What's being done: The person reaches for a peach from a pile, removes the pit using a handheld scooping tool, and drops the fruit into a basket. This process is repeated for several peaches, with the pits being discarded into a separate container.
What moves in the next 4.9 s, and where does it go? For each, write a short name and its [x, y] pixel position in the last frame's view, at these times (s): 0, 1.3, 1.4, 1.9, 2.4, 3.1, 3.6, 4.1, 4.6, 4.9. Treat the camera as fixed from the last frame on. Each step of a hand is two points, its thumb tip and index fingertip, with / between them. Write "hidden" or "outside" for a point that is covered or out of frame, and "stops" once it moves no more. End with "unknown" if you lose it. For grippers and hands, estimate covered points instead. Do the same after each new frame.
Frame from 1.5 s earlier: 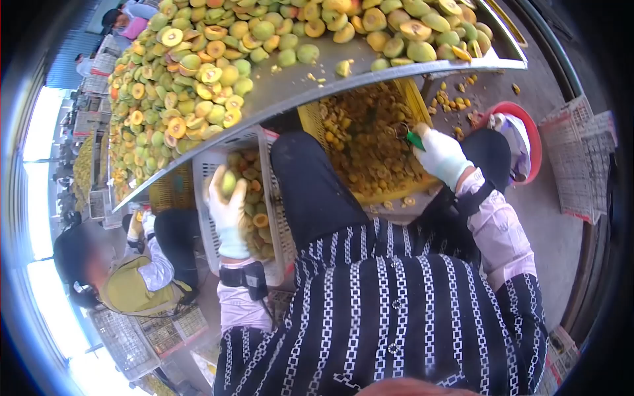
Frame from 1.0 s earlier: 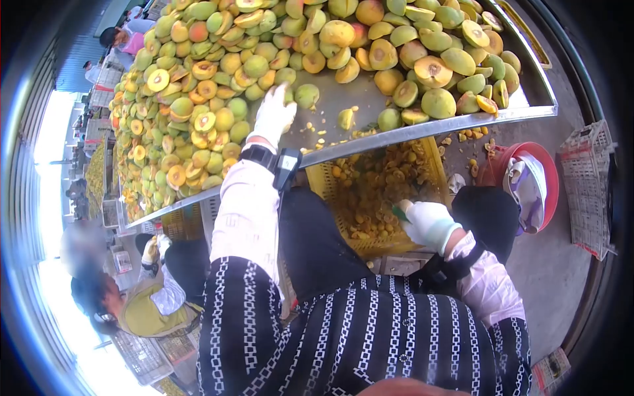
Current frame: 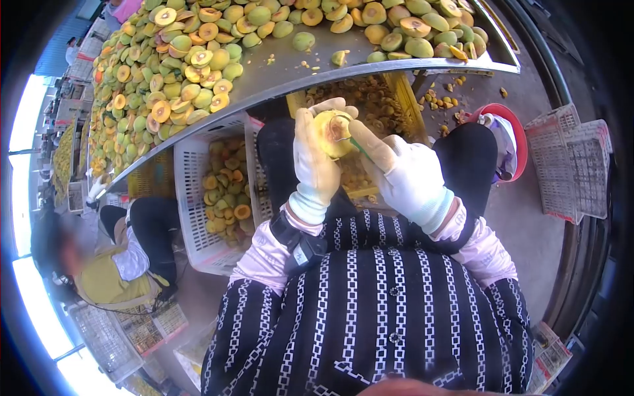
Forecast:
green-handled pitting tool: [359, 148] [350, 167] [354, 165] [352, 177] [355, 176] [356, 170] [388, 145] [386, 157] [402, 139] [391, 144]
peach half: [333, 134] [338, 146] [341, 149] [344, 160] [343, 164] [350, 153] [350, 147] [358, 171] hidden hidden
left hand: [293, 113]/[333, 102] [330, 117]/[344, 129] [337, 120]/[346, 129] [338, 127]/[354, 143] [327, 132]/[347, 137] [319, 121]/[347, 124] [328, 129]/[345, 121] [355, 161]/[352, 143] [217, 166]/[202, 156] [303, 40]/[288, 32]
right hand: [369, 161]/[353, 126] [350, 185]/[354, 158] [352, 187]/[363, 174] [356, 203]/[363, 202] [353, 201]/[368, 210] [350, 186]/[352, 197] [383, 156]/[390, 141] [389, 163]/[390, 141] [407, 149]/[407, 137] [397, 151]/[399, 146]

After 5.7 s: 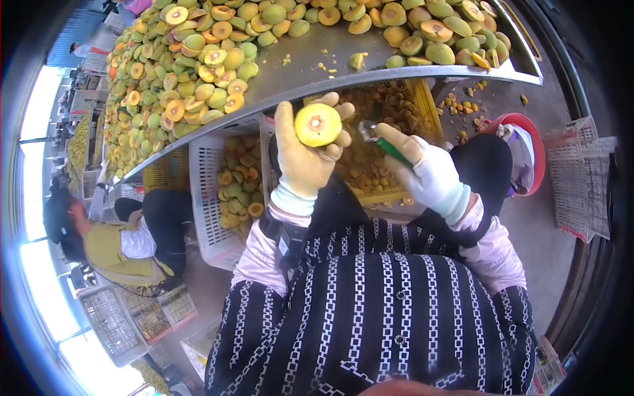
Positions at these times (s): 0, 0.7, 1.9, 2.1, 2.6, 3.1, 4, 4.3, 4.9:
green-handled pitting tool: [387, 147] [365, 178] [366, 178] [370, 175] [384, 169] [385, 172] [437, 153] [412, 178] [414, 176]
peach half: [318, 125] [345, 165] [352, 159] [355, 154] [370, 152] [369, 150] [363, 154] [372, 166] [371, 168]
left hand: [288, 105]/[333, 98] [305, 147]/[355, 135] [330, 119]/[367, 135] [324, 118]/[363, 123] [354, 112]/[391, 129] [349, 110]/[391, 127] [364, 155]/[365, 123] [376, 166]/[375, 140] [376, 165]/[375, 145]
right hand: [392, 164]/[384, 130] [374, 203]/[360, 163] [368, 200]/[375, 183] [371, 197]/[377, 182] [388, 189]/[394, 173] [387, 194]/[393, 180] [431, 160]/[438, 141] [406, 192]/[410, 174] [407, 188]/[412, 164]

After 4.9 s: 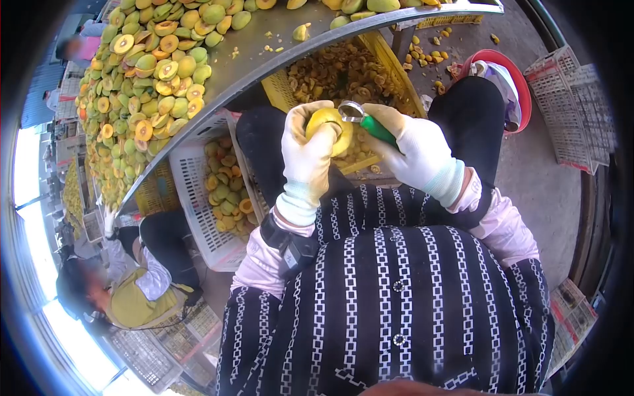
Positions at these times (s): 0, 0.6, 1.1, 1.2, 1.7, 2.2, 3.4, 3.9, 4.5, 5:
green-handled pitting tool: [372, 126] [349, 130] [361, 124] [348, 138] [382, 91] [363, 99] [355, 115] [327, 155] [324, 164] [326, 156]
peach half: [329, 131] [311, 142] [299, 153] [298, 154] [229, 185] hidden hidden hidden hidden hidden
peach half: [241, 20] [241, 20] [241, 20] [241, 20] [241, 20] [241, 20] [273, 109] [302, 140] [306, 147] [308, 130]
left hand: [330, 125]/[327, 106] [310, 135]/[305, 116] [296, 149]/[290, 128] [297, 149]/[291, 130] [230, 183]/[225, 169] [239, 26]/[229, 19] [238, 100]/[275, 76] [259, 122]/[313, 109] [277, 112]/[316, 132] [282, 109]/[314, 117]
right hand: [369, 140]/[367, 113] [346, 148]/[343, 126] [357, 142]/[358, 120] [344, 156]/[343, 132] [380, 102]/[383, 84] [370, 106]/[377, 103] [362, 134]/[346, 90] [345, 170]/[317, 130] [343, 181]/[317, 145] [335, 177]/[324, 138]

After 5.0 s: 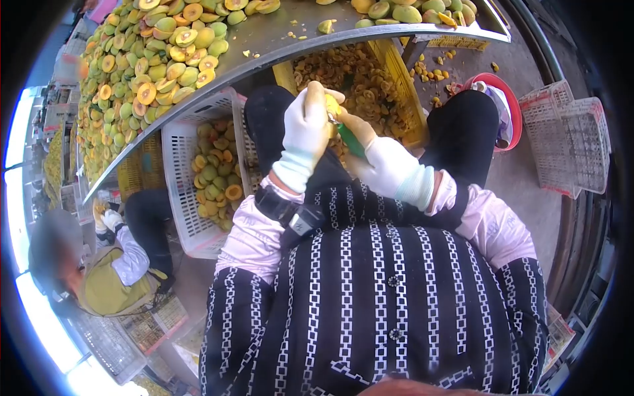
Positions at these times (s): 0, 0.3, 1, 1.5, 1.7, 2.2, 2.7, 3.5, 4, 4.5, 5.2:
green-handled pitting tool: [347, 135] [355, 128] [352, 127] [357, 119] [364, 116] [361, 109] [381, 113] [407, 101] [408, 95] [380, 102] [370, 99]
peach half: [332, 109] [338, 121] [335, 112] [337, 101] [346, 98] [342, 86] [360, 98] [363, 112] [299, 122] hidden hidden
left hand: [314, 83]/[338, 99] [325, 85]/[349, 101] [318, 75]/[351, 89] [320, 69]/[350, 78] [319, 62]/[355, 73] [312, 56]/[347, 64] [355, 70]/[373, 83] [369, 103]/[373, 95] [302, 110]/[315, 104] [233, 41]/[223, 35] [252, 14]/outside
right hand: [352, 156]/[347, 117] [376, 151]/[369, 124] [370, 147]/[368, 128] [367, 147]/[365, 139] [365, 140]/[367, 128] [359, 141]/[358, 141] [383, 141]/[379, 136] [403, 110]/[405, 85] [404, 103]/[408, 88] [386, 108]/[390, 104] [376, 103]/[379, 101]

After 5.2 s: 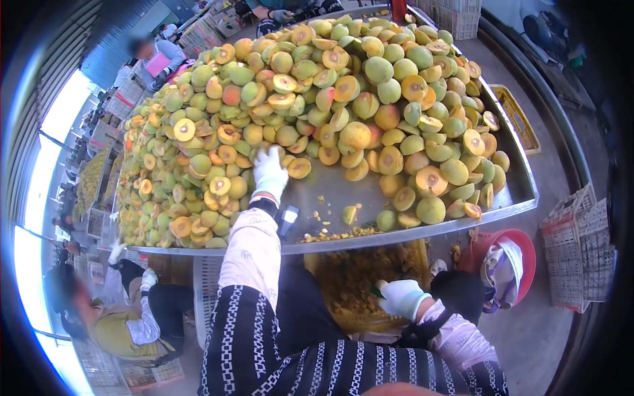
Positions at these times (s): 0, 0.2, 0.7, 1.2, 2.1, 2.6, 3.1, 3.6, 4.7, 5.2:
green-handled pitting tool: [376, 291] [378, 294] [390, 295] [338, 364] [342, 363] [341, 359] [353, 349] [365, 355] [354, 357] [349, 358]
peach half: [273, 154] [285, 175] [266, 253] [317, 334] [331, 343] [335, 342] [340, 341] [363, 343] [349, 334] [351, 321]
left hand: [284, 169]/[277, 148] [289, 187]/[285, 168] [246, 253]/[265, 242] [305, 326]/[335, 315] [301, 329]/[349, 322] [315, 327]/[353, 328] [330, 336]/[344, 318] [362, 331]/[373, 328] [346, 313]/[366, 328] [337, 300]/[365, 312]
right hand: [380, 299]/[385, 292] [380, 300]/[387, 292] [388, 304]/[391, 286] [348, 370]/[335, 356] [351, 366]/[338, 358] [346, 370]/[339, 356] [355, 361]/[360, 346] [364, 370]/[374, 359] [349, 379]/[342, 365] [343, 373]/[350, 377]

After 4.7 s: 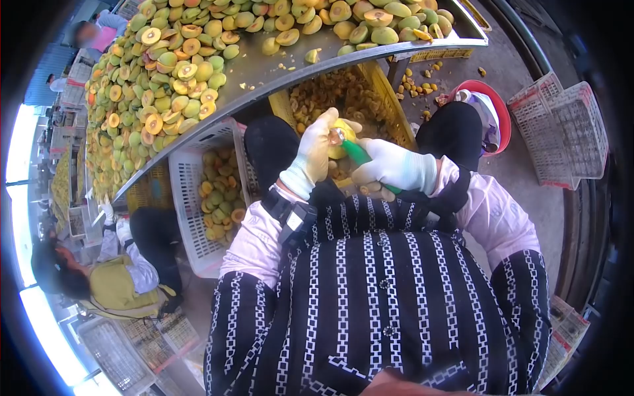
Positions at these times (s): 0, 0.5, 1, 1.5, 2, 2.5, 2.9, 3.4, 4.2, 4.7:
green-handled pitting tool: [354, 150] [348, 144] [388, 116] [370, 122] [368, 114] [379, 126] [368, 135] [376, 118] [374, 112] [350, 113]
peach half: [340, 138] [338, 129] [329, 114] [346, 132] [346, 126] [335, 140] [341, 142] hidden hidden hidden
peach half: hidden hidden hidden hidden hidden hidden hidden hidden outside [300, 98]
left hand: [330, 108]/[355, 127] [317, 104]/[349, 115] [308, 98]/[331, 97] [325, 114]/[347, 115] [333, 134]/[336, 104] [336, 138]/[335, 123] [342, 139]/[342, 130] [209, 162]/[195, 157] outside [266, 94]/[296, 77]
right hand: [357, 181]/[344, 173] [348, 171]/[358, 174] [385, 127]/[395, 119] [372, 131]/[377, 116] [357, 128]/[359, 125] [374, 140]/[373, 119] [373, 141]/[366, 116] [378, 127]/[374, 114] [381, 119]/[374, 107] [356, 126]/[342, 90]

